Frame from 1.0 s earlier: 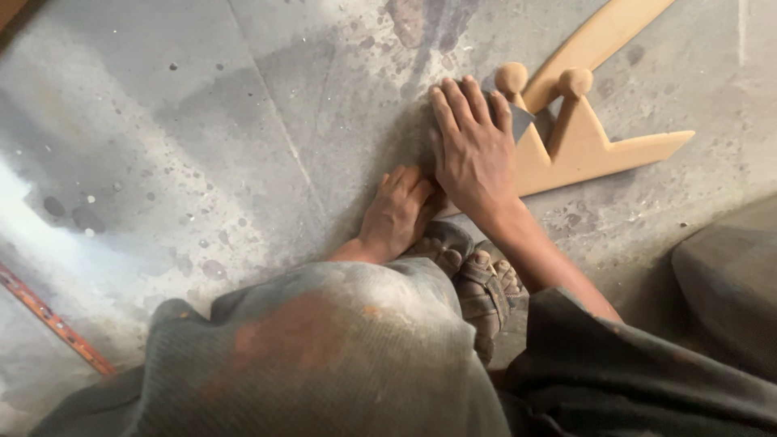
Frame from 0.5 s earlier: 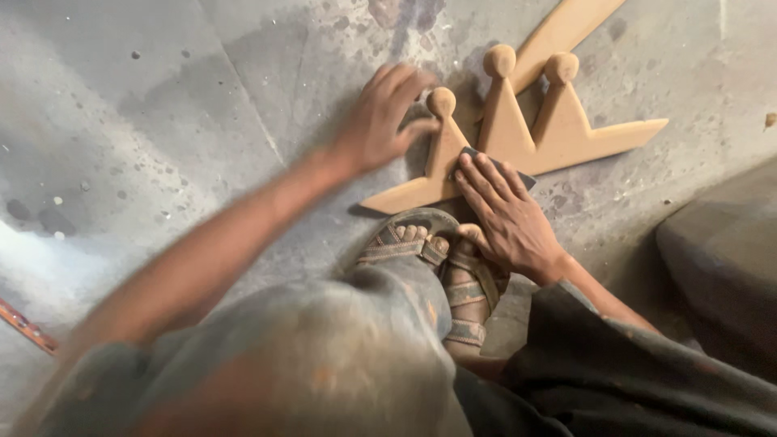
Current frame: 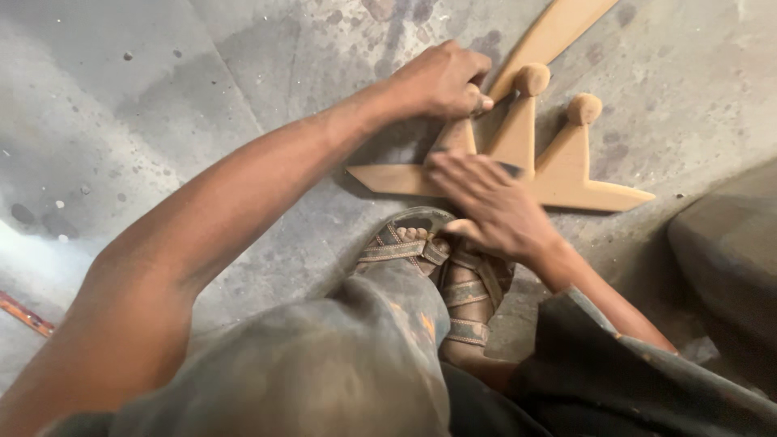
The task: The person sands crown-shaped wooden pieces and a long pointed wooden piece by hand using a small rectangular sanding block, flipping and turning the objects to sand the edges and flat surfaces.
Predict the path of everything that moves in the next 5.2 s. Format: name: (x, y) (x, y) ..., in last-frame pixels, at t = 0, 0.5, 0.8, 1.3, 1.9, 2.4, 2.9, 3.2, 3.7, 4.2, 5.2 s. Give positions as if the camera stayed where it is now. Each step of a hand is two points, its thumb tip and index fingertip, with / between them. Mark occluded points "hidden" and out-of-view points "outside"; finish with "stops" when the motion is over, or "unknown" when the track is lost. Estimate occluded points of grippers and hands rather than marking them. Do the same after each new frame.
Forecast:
crown-shaped wooden piece: (515, 161) (574, 92) (571, 94) (582, 78) (607, 114) (628, 109) (626, 100) (632, 95) (630, 96) (631, 92) (604, 116)
small dark rectangular sanding block: (490, 175) (603, 112) (512, 117) (548, 85) (574, 126) (589, 117) (560, 128) (561, 128) (487, 152) (570, 118) hidden
left hand: (484, 102)/(467, 84) (506, 50)/(504, 18) (441, 90)/(461, 58) (439, 86)/(458, 55) (485, 188)/(484, 153) (514, 109)/(511, 86) (558, 92)/(582, 73) (570, 85)/(570, 76) (549, 74)/(566, 73) (550, 74)/(570, 67) (549, 140)/(566, 100)
right hand: (444, 241)/(430, 175) (555, 147)/(582, 96) (463, 151)/(492, 88) (476, 74)/(522, 17) (542, 149)/(574, 108) (544, 138)/(581, 92) (531, 184)/(561, 127) (520, 176)/(568, 122) (471, 203)/(497, 145) (530, 158)/(582, 106) (661, 93)/(691, 84)

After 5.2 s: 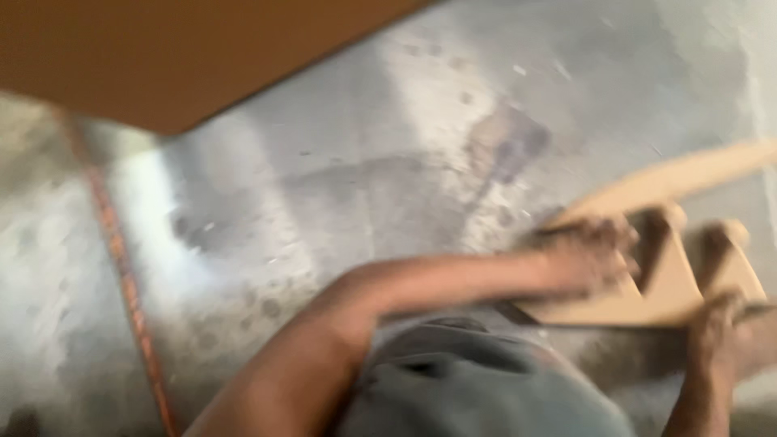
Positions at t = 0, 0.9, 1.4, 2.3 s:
crown-shaped wooden piece: (668, 286) (709, 276) (764, 259) (688, 233)
long pointed wooden piece: (662, 183) (662, 183) (758, 134) (699, 106)
left hand: (612, 287)/(635, 261) (613, 255)/(623, 260) (616, 201)/(654, 163) (608, 138)/(593, 151)
right hand: (724, 287)/(756, 291) (691, 376)/(764, 388) (740, 316)/(724, 312) (635, 261)/(647, 274)

